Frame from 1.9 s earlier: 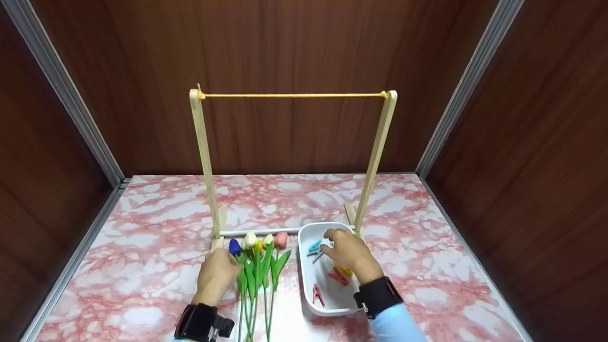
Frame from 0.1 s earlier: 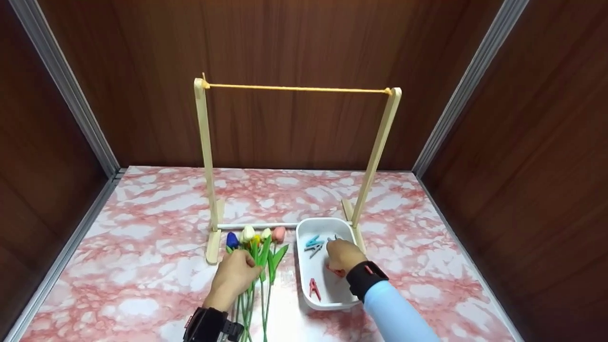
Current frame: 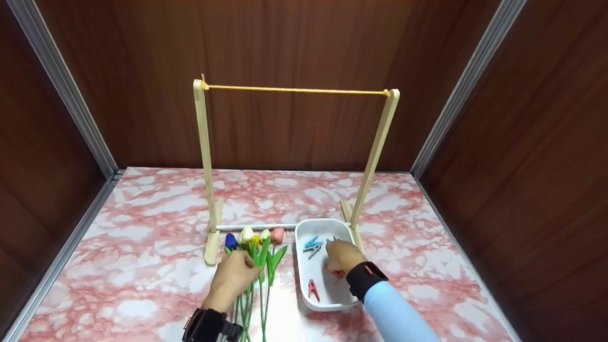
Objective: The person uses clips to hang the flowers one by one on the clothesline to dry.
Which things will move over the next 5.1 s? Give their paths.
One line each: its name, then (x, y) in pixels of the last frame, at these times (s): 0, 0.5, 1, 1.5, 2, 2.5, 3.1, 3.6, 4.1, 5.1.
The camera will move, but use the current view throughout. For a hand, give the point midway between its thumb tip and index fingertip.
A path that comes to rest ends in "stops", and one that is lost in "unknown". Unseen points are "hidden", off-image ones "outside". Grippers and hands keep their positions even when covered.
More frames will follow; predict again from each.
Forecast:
red clothes clip: (336, 274) (336, 268) (323, 244) (286, 232) (284, 224) (281, 219) (278, 213) (274, 209) (260, 205) (252, 204)
left hand: (263, 265) (264, 263) (274, 253) (294, 228) (292, 226) (287, 215) (287, 210) (282, 206) (267, 194) (258, 190)
right hand: (339, 262) (339, 260) (324, 235) (291, 228) (288, 221) (286, 219) (286, 219) (281, 216) (263, 264) (245, 278)

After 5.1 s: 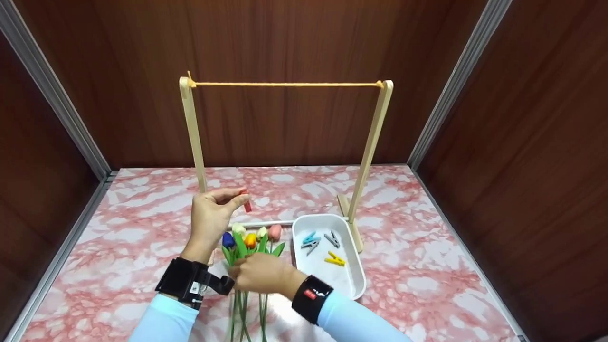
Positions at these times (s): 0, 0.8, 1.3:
red clothes clip: (246, 202) (214, 74) (197, 63)
white tulip: (241, 261) (250, 171) (232, 150)
left hand: (252, 188) (222, 58) (199, 43)
right hand: (243, 277) (251, 158) (232, 133)

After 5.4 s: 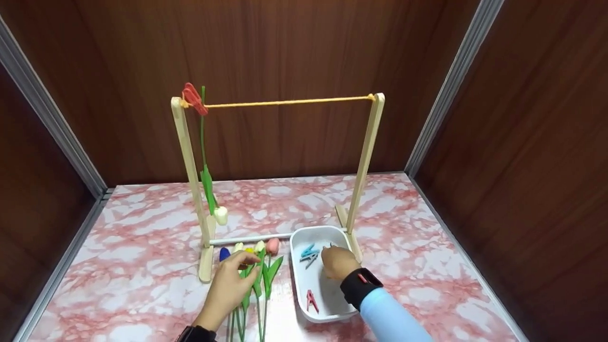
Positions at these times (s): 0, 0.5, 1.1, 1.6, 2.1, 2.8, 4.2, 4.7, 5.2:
yellow clothes clip: hidden hidden (319, 266) (282, 235) (275, 238) (285, 237) (291, 242) (287, 236) (291, 205)
blue tulip: (224, 256) (224, 256) (224, 256) (224, 256) (224, 256) (224, 256) (231, 294) (219, 270) (221, 184)
left hand: (264, 261) (250, 299) (262, 297) (278, 248) (282, 243) (258, 250) (242, 311) (246, 249) (245, 178)

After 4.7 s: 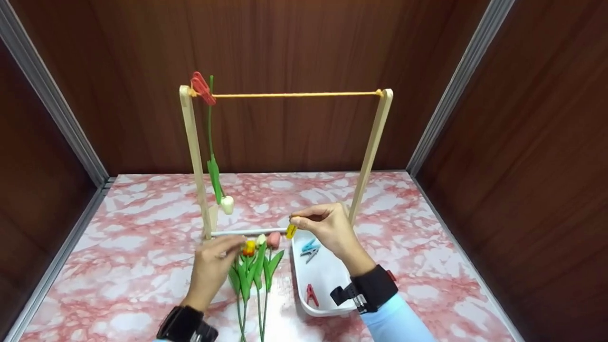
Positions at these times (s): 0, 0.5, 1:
yellow clothes clip: (291, 229) (296, 198) (275, 112)
blue tulip: (235, 255) (242, 169) (241, 134)
left hand: (249, 241) (250, 170) (251, 138)
right hand: (297, 215) (303, 186) (287, 101)

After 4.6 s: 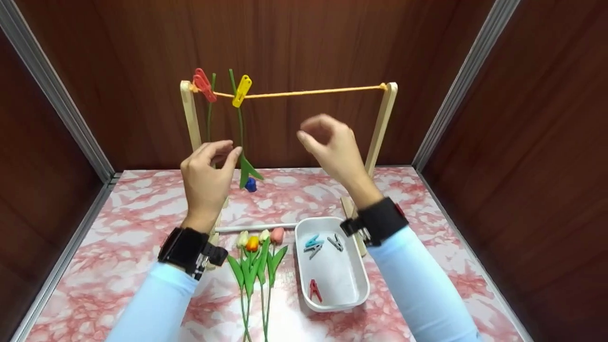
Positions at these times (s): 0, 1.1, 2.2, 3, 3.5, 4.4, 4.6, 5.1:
red clothes clip: (314, 290) (311, 280) (299, 231) (294, 233) (293, 231) (311, 223) (309, 226) (308, 231)
left hand: (242, 143) (273, 244) (293, 234) (300, 237) (297, 235) (259, 262) (254, 289) (254, 302)
right hand: (305, 128) (319, 287) (306, 237) (294, 230) (296, 223) (316, 207) (315, 209) (313, 214)

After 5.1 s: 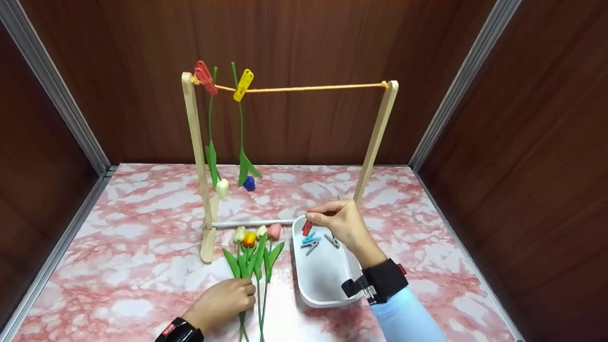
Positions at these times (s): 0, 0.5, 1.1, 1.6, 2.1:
red clothes clip: (307, 226) (310, 221) (310, 208) (313, 152) (299, 87)
orange tulip: (246, 279) (257, 273) (254, 209) (277, 156) (275, 135)
left hand: (250, 297) (266, 279) (262, 201) (285, 152) (285, 132)
right hand: (312, 210) (315, 205) (318, 191) (321, 138) (311, 71)

